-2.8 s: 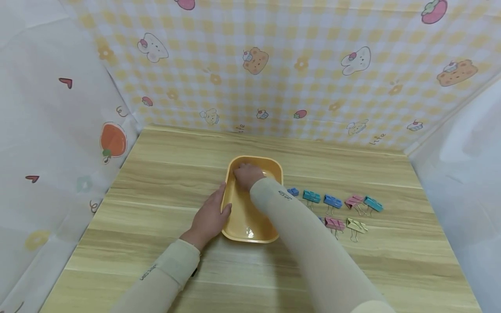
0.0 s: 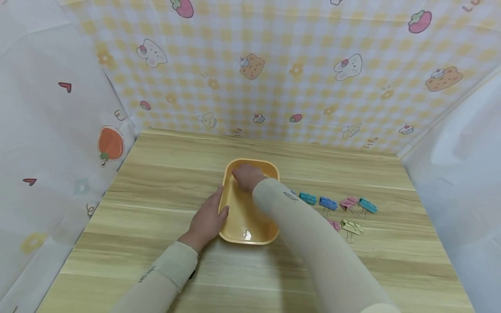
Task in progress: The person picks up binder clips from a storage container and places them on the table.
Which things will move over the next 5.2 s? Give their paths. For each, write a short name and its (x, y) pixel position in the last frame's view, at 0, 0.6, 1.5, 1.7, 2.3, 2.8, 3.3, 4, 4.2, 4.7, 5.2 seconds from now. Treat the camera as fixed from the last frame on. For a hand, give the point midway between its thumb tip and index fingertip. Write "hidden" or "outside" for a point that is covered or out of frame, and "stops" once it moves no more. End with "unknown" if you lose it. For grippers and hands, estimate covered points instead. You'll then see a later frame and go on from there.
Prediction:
blue binder clip: hidden hidden (248, 175) (253, 175) (266, 177) (279, 180) (292, 182) (315, 187) (321, 190) (337, 197) (350, 201)
right hand: (236, 182) (238, 183) (245, 178) (249, 178) (262, 179) (275, 180) (287, 183) (309, 187) (315, 191) (333, 197) (345, 202)

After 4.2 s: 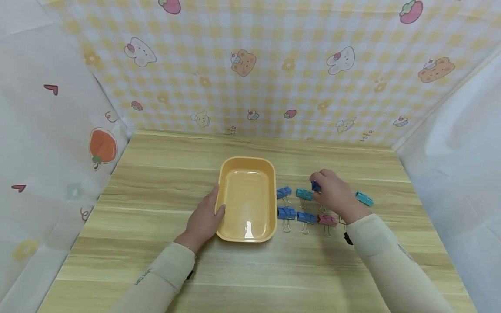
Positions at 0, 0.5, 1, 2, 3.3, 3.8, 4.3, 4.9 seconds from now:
blue binder clip: (316, 186) (333, 192) (346, 196) (360, 207) (365, 215) (363, 217) stops
right hand: (311, 187) (328, 193) (341, 197) (352, 210) (359, 218) (360, 220) stops

